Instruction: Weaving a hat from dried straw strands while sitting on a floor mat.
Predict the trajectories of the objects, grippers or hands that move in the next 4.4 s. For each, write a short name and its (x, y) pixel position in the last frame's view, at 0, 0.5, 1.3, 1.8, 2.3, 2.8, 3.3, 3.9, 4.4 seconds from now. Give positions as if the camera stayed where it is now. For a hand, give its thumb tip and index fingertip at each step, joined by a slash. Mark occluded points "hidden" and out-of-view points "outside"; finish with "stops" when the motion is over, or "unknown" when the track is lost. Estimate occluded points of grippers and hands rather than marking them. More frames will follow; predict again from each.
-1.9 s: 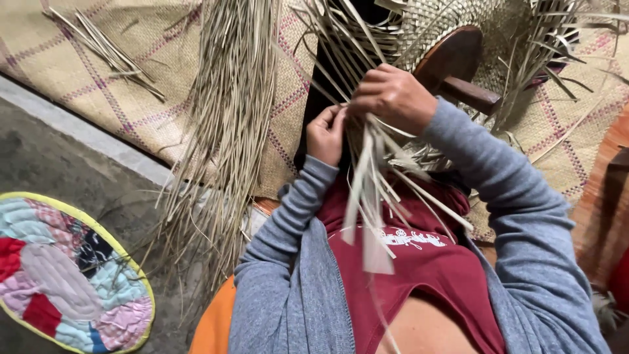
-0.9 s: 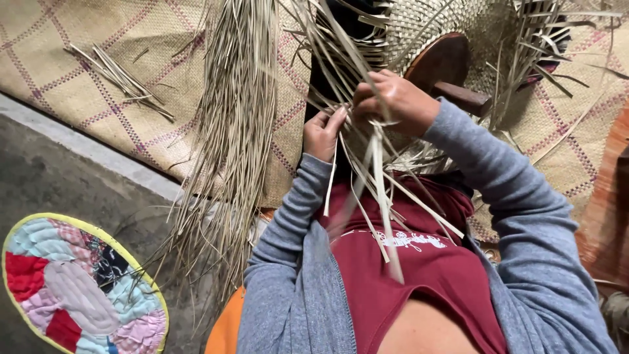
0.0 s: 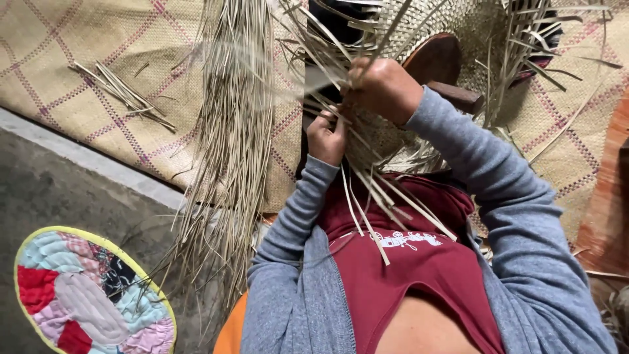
left hand: (345, 117)/(341, 109) (343, 110)/(341, 99) (348, 103)/(345, 98) (352, 103)/(352, 96) (358, 94)/(355, 96) (364, 99)/(359, 98) (365, 98)/(359, 97) (365, 97)/(347, 89) (346, 90)/(344, 102)
right hand: (344, 86)/(356, 90) (352, 80)/(350, 88) (355, 89)/(355, 80) (361, 72)/(360, 79) (378, 100)/(374, 104) (398, 132)/(397, 132) (381, 94)/(380, 89) (371, 136)/(363, 127) (373, 148)/(383, 156)

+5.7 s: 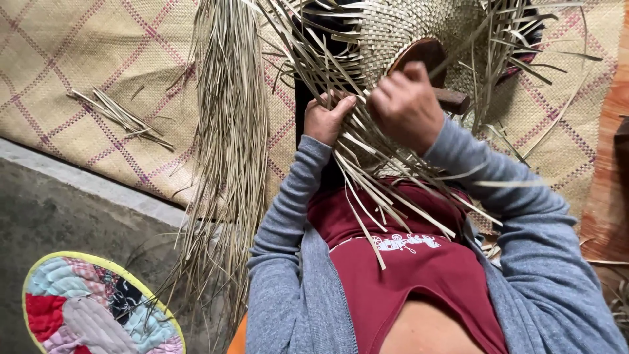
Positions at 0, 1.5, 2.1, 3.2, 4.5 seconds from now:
right hand: (369, 92)/(380, 100) (376, 123)/(386, 125) (381, 125)/(384, 122) (378, 118)/(379, 118) (370, 122)/(380, 132)

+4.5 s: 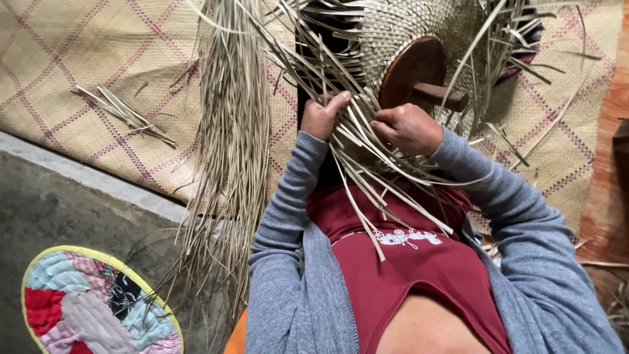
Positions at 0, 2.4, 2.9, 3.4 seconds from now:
partly woven straw hat on wooden form: (413, 69) (431, 70) (427, 63) (427, 63)
left hand: (357, 100)/(350, 103) (373, 93)/(362, 103) (179, 91)/(172, 86) (271, 135)/(267, 118)

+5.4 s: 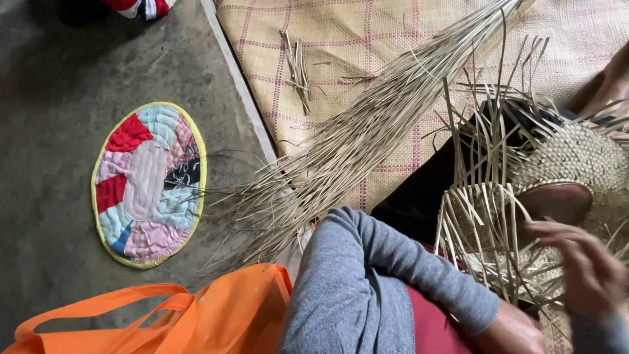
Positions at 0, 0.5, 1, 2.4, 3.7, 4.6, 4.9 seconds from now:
left hand: outside (528, 246)/(551, 239) (546, 271)/(563, 268) (535, 277)/(522, 272) (517, 309)/(492, 298) (463, 293)/(426, 279) (447, 288)/(423, 275)
right hand: (551, 239)/(534, 242) (538, 260)/(516, 256) (605, 290)/(599, 272) (548, 280)/(546, 286) (551, 280)/(557, 289) outside outside

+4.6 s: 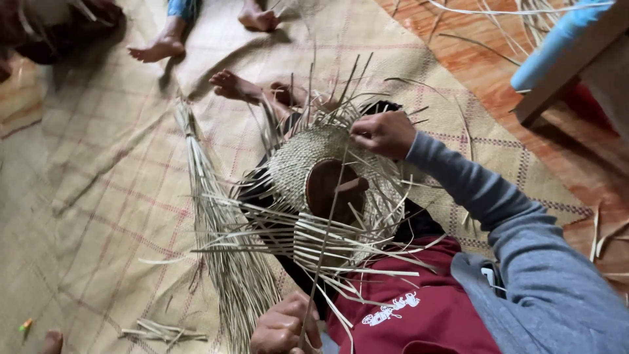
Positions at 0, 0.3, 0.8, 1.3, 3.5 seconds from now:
single dried straw strand: (329, 221) (326, 224) (305, 231) (309, 256) (303, 233)
left hand: (299, 349)/(302, 353) outside outside (269, 352)/outside (303, 294)/(304, 280)
right hand: (355, 134)/(357, 136) (363, 113)/(363, 114) (385, 90)/(383, 79) (361, 188)/(351, 182) (322, 228)/(300, 221)

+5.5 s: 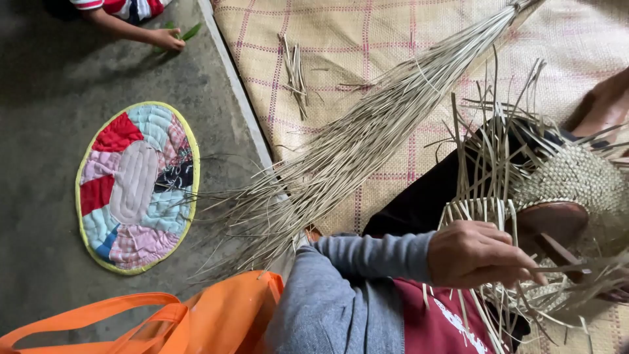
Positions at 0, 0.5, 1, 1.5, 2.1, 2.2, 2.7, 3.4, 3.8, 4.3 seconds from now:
partly woven straw hat on wooden form: (558, 218) (558, 218) (558, 218) (558, 218) (558, 218) (558, 218) (558, 218) (535, 202) (533, 203) (538, 205)
single dried straw strand: (570, 267) (484, 215) (408, 169) (407, 179) (523, 221) (526, 222) (477, 207) (434, 193) (439, 190) (474, 190)
left hand: (520, 278)/(534, 273) (467, 215)/(475, 209) (391, 102)/(394, 99) (362, 90)/(365, 89) (502, 232)/(511, 237) (515, 250)/(527, 248) (495, 240)/(503, 238) (421, 177)/(414, 175) (419, 183)/(419, 182) (421, 200)/(419, 197)
right hand: (592, 281)/(577, 277) (471, 237)/(468, 232) (428, 265)/(436, 267) (463, 293)/(470, 297) (503, 257)/(498, 259) (502, 257)/(500, 259) (503, 242)/(510, 225) (455, 195)/(464, 197) (450, 196)/(459, 196) (476, 192)/(489, 197)

